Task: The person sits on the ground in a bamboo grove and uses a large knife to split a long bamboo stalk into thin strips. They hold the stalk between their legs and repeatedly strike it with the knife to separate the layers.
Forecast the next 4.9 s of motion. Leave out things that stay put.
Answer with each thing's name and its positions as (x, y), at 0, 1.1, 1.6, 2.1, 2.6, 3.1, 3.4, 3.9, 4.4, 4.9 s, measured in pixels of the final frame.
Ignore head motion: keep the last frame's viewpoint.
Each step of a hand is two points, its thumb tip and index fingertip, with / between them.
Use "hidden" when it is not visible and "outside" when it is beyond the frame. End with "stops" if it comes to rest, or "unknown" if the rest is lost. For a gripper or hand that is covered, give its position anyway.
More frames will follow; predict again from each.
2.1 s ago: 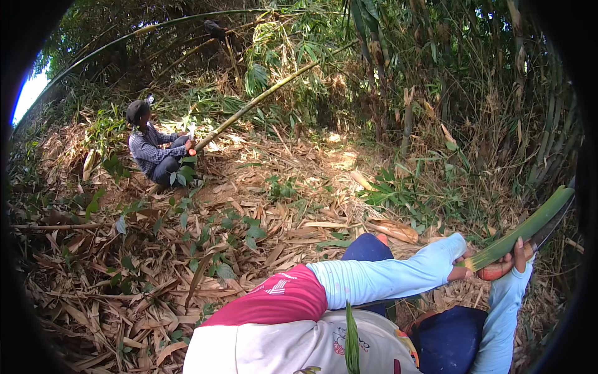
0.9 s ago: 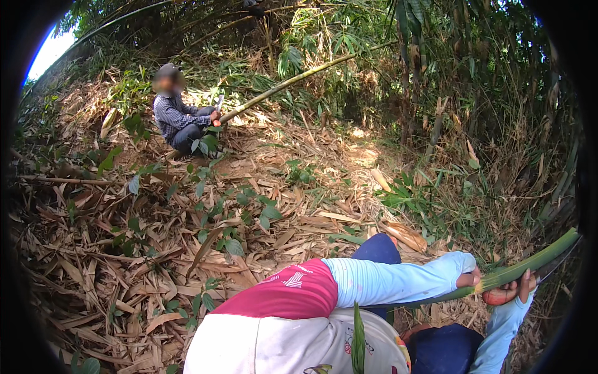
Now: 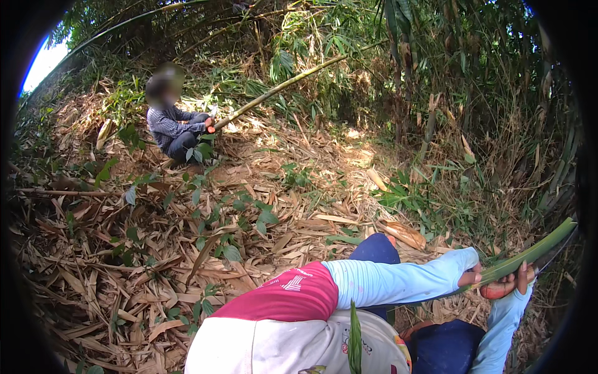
split bamboo strip: (478, 279) (477, 281) (476, 280) (476, 281) (482, 277) (475, 174) (455, 156) (474, 207) (482, 235) (473, 254)
large knife with wooden handle: (548, 257) (549, 258) (549, 258) (549, 258) (548, 256) (554, 247) (552, 245) (547, 247) (553, 255) (552, 258)
left hand: (477, 279)/(471, 273) (473, 276)/(470, 273) (469, 282)/(470, 276) (468, 282)/(467, 276) (472, 289)/(478, 271) (479, 177)/(473, 168) (454, 149)/(451, 139) (468, 199)/(468, 188) (473, 236)/(480, 219) (467, 264)/(475, 253)
right hand: (525, 262)/(522, 260) (526, 262)/(520, 264) (526, 263)/(520, 263) (525, 263)/(521, 262) (524, 262)/(521, 258) (519, 266)/(525, 264) (515, 266)/(520, 264) (510, 264)/(517, 261) (518, 266)/(526, 262) (525, 266)/(526, 259)

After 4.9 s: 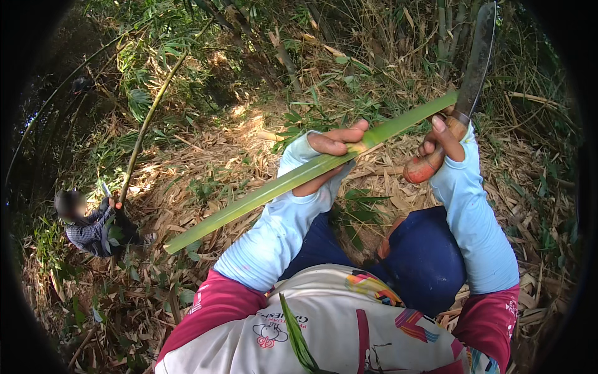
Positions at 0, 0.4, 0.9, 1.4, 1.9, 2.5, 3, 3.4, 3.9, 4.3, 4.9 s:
split bamboo strip: (348, 151) (374, 175) (411, 150) (490, 89) (444, 124) (401, 163) (346, 144) (344, 133) (354, 138) (359, 136) (386, 141)
large knife with wooden handle: (471, 86) (469, 90) (506, 102) (503, 95) (494, 96) (486, 99) (456, 69) (392, 63) (385, 71) (373, 74) (378, 125)
left hand: (343, 169)/(336, 154) (383, 184)/(400, 135) (323, 161)/(322, 147) (379, 264)/(401, 209) (450, 293)/(487, 225) (380, 194)/(384, 169) (342, 156)/(348, 151) (338, 149)/(344, 145) (348, 157)/(359, 147) (356, 165)/(365, 150) (383, 166)/(389, 150)
right hand: (436, 117)/(436, 108) (442, 114)/(435, 119) (472, 111)/(471, 118) (460, 105)/(458, 110) (450, 109)/(449, 109) (451, 115)/(454, 112) (422, 122)/(432, 112) (409, 143)/(421, 129) (408, 146)/(418, 130) (409, 148)/(418, 132) (438, 156)/(441, 140)

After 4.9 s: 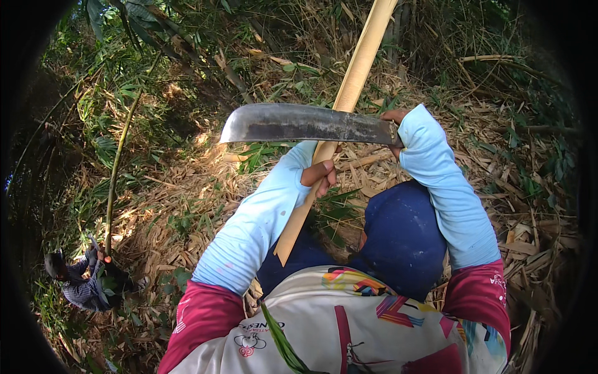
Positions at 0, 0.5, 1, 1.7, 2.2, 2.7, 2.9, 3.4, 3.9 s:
split bamboo strip: (332, 138) (391, 151) (400, 160) (385, 161) (381, 157) (364, 174) (371, 188) (377, 153) (391, 158)
large knife with wooden handle: (322, 124) (361, 171) (353, 183) (353, 183) (359, 177) (359, 171) (386, 163) (352, 166) (354, 165)
left hand: (334, 163)/(338, 146) (376, 166)/(378, 167) (381, 179)/(380, 173) (365, 190)/(367, 179) (347, 199)/(353, 182) (332, 214)/(334, 209) (337, 226)/(332, 225) (370, 178)/(367, 181) (372, 185)/(368, 183)
right hand: (388, 139)/(388, 122) (410, 187)/(411, 177) (408, 177)/(406, 169) (413, 179)/(410, 170) (413, 175)/(412, 170) (404, 178)/(405, 176) (411, 193)/(412, 189) (409, 182)/(408, 177) (410, 177)/(408, 171)

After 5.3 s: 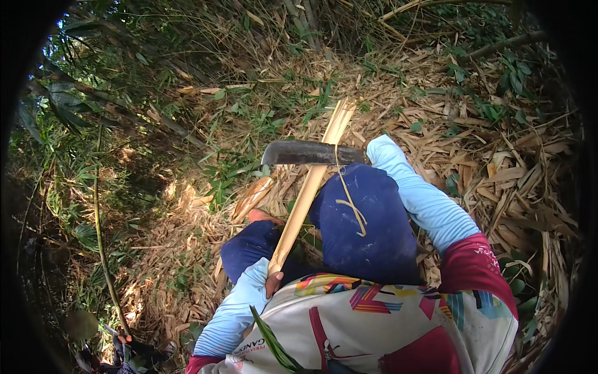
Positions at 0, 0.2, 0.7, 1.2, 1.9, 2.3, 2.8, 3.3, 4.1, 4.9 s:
split bamboo strip: (296, 218) (290, 229) (261, 253) (287, 181) (325, 156) (325, 156) (304, 197) (292, 219) (251, 258) (297, 175)
large knife with wooden handle: (318, 153) (323, 148) (345, 122) (306, 146) (294, 178) (297, 178) (304, 168) (311, 159) (368, 128) (310, 156)
left hand: (279, 274)/(277, 273) (269, 285)/(266, 284) (255, 291)/(257, 290) (291, 197)/(288, 191) (311, 192)/(310, 177) (313, 197)/(309, 183) (291, 232)/(283, 226) (270, 276)/(267, 266) (253, 294)/(246, 277) (307, 188)/(299, 170)
right hand: (370, 170)/(372, 161) (373, 170)/(376, 162) (371, 173)/(373, 160) (364, 177)/(365, 164) (356, 171)/(354, 164) (356, 163)/(359, 161) (365, 168)/(364, 161) (371, 171)/(368, 160) (377, 175)/(380, 166) (367, 166)/(369, 156)

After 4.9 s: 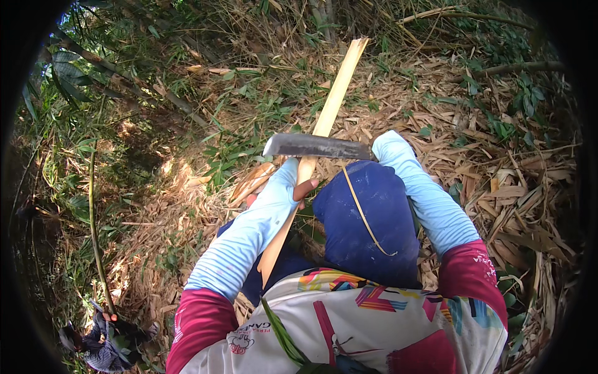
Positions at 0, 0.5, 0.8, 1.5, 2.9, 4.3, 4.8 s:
split bamboo strip: (307, 165) (335, 147) (335, 146) (314, 186) (242, 236) (350, 148) (353, 148)
large knife with wooden handle: (320, 147) (308, 163) (309, 160) (327, 149) (375, 105) (312, 155) (311, 159)
left hand: (317, 179)/(309, 160) (328, 178)/(319, 152) (328, 177)/(321, 150) (299, 222)/(298, 194) (253, 258)/(243, 241) (330, 166)/(327, 155) (327, 176)/(323, 164)
right hand: (376, 164)/(378, 154) (370, 164)/(368, 157) (371, 162)/(369, 155) (377, 166)/(377, 156) (389, 162)/(391, 160) (368, 167)/(370, 159) (372, 161)/(371, 157)

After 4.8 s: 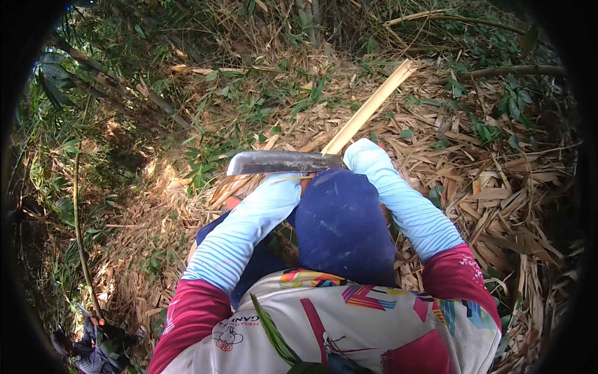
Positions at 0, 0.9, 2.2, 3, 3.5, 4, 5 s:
split bamboo strip: (329, 152) (320, 150) (312, 171) (266, 236) (241, 236) (290, 164) (284, 196)
large knife with wooden handle: (288, 163) (288, 159) (295, 150) (321, 137) (337, 122) (285, 163) (294, 155)
left hand: (302, 180)/(299, 168) (306, 173)/(304, 164) (301, 186)/(301, 180) (245, 276)/(245, 272) (239, 254)/(244, 245) (293, 177)/(292, 179) (274, 221)/(273, 217)
right hand: (349, 165)/(348, 161) (349, 172)/(349, 165) (356, 172)/(355, 164) (367, 167)/(373, 166) (368, 177)/(376, 170) (343, 170)/(346, 163) (357, 170)/(357, 162)

